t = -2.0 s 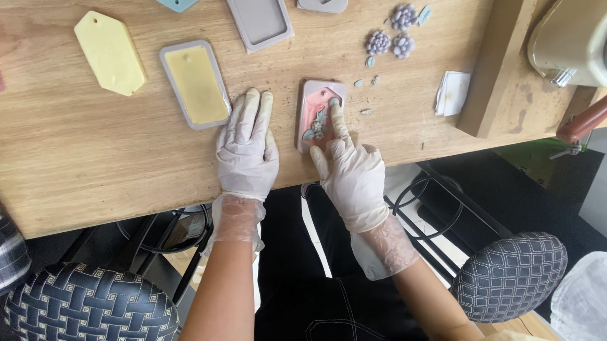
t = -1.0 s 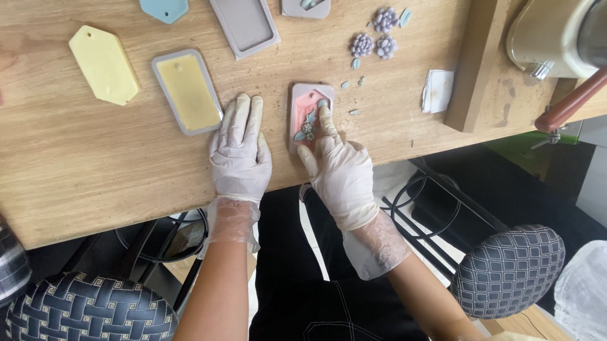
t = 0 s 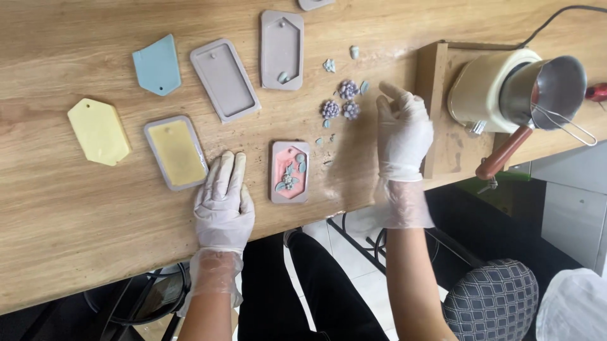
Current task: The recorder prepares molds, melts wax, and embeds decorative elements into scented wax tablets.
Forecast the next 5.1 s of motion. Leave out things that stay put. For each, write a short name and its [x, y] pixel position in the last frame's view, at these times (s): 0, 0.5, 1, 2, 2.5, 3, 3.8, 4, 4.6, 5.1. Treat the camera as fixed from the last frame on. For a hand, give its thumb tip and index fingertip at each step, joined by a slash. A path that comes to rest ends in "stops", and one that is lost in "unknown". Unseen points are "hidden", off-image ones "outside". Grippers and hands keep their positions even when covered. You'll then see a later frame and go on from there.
gray mold with pink wax tablet: [289, 171] [289, 176] [295, 190] [292, 172] stops
small teal wax bud: [283, 77] [283, 77] [283, 77] [283, 77] [283, 77] [283, 77] hidden hidden [308, 128] [307, 166]
right hand: [380, 100]/[387, 89] [294, 154]/[290, 136] [327, 200]/[323, 158] [361, 116]/[367, 99] [331, 66]/[334, 45] [324, 74]/[324, 59] [284, 65]/[287, 51] [284, 68]/[281, 52] [309, 132]/[312, 123] [311, 171]/[313, 159]

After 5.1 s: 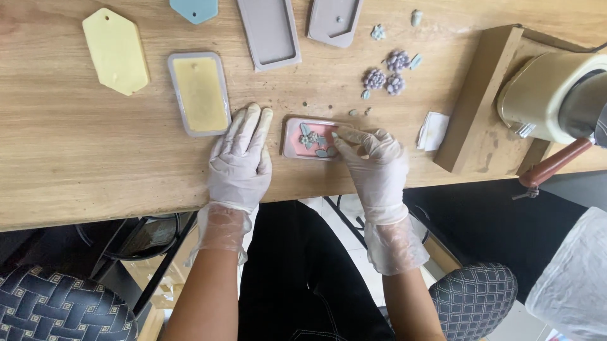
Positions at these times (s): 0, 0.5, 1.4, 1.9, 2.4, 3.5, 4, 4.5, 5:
small teal wax bud: [335, 134] [320, 130] [340, 131] [335, 129] stops
small teal wax bud: [416, 17] [416, 17] [416, 17] [416, 17] [416, 17] [416, 17] [416, 17] [421, 2] [419, 19]
right hand: [339, 141]/[344, 127] [323, 135]/[327, 124] [341, 137]/[346, 133] [336, 133]/[341, 130] [330, 153]/[349, 134] [313, 171]/[339, 171] [390, 117]/[395, 106] [419, 10]/outside [425, 27]/[428, 12]

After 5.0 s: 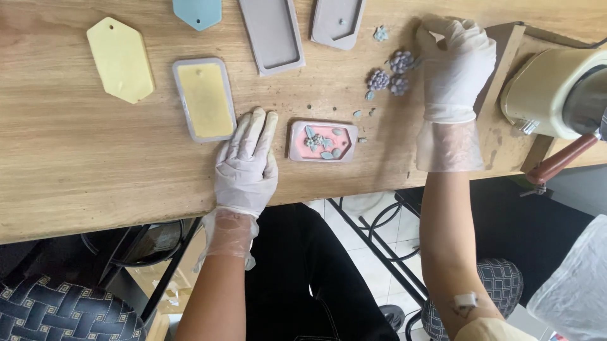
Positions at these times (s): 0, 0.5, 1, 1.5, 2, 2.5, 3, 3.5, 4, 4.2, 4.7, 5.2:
gray mold with pink wax tablet: [322, 142] [322, 142] [322, 142] [322, 142] [322, 142] [322, 142] [322, 142] [322, 142] [322, 142] [320, 153] [324, 145] [313, 134]
small teal wax bud: [421, 25] [342, 141] [339, 139] [344, 141] [337, 142] [330, 143] [324, 144] stops
left hand: [268, 151]/[272, 113] [271, 152]/[277, 113] [271, 150]/[276, 112] [272, 150]/[278, 112] [274, 149]/[280, 112] [274, 150]/[280, 113] [274, 151]/[280, 114] [275, 151]/[281, 114] [272, 163]/[276, 126] [274, 168]/[279, 129] [279, 160]/[284, 120] [274, 150]/[277, 107]
right hand: [427, 32]/[430, 18] [353, 151]/[348, 138] [351, 155]/[343, 133] [332, 181]/[353, 170] [333, 181]/[352, 181] [327, 181]/[352, 181] [348, 180]/[373, 140] [329, 183]/[354, 188] [355, 190]/[387, 146] [349, 181]/[356, 133] [326, 178]/[371, 138] [425, 55]/[433, 45]

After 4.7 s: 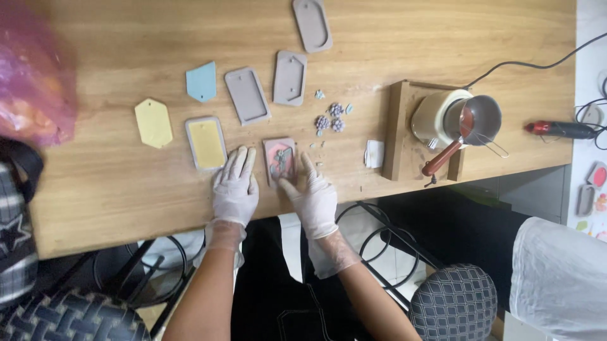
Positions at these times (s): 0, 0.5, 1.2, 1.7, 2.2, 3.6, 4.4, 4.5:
gray mold with pink wax tablet: [281, 162] [267, 152] stops
tiny teal wax piece: [290, 90] [290, 90] [286, 82] [280, 139] [282, 155] [264, 159] [265, 162] hidden
left hand: [252, 176]/[252, 148] [249, 170]/[248, 140] [248, 168]/[245, 139] [246, 168]/[242, 138] [281, 176]/[252, 150] [297, 163]/[253, 146] [295, 163]/[253, 146] [290, 165]/[254, 145]
right hand: [283, 183]/[306, 152] [332, 101]/[336, 96] [294, 77]/[293, 71] [291, 133]/[289, 131] [291, 151]/[289, 147] [281, 146]/[274, 151] [278, 165]/[273, 157] [280, 171]/[272, 156]

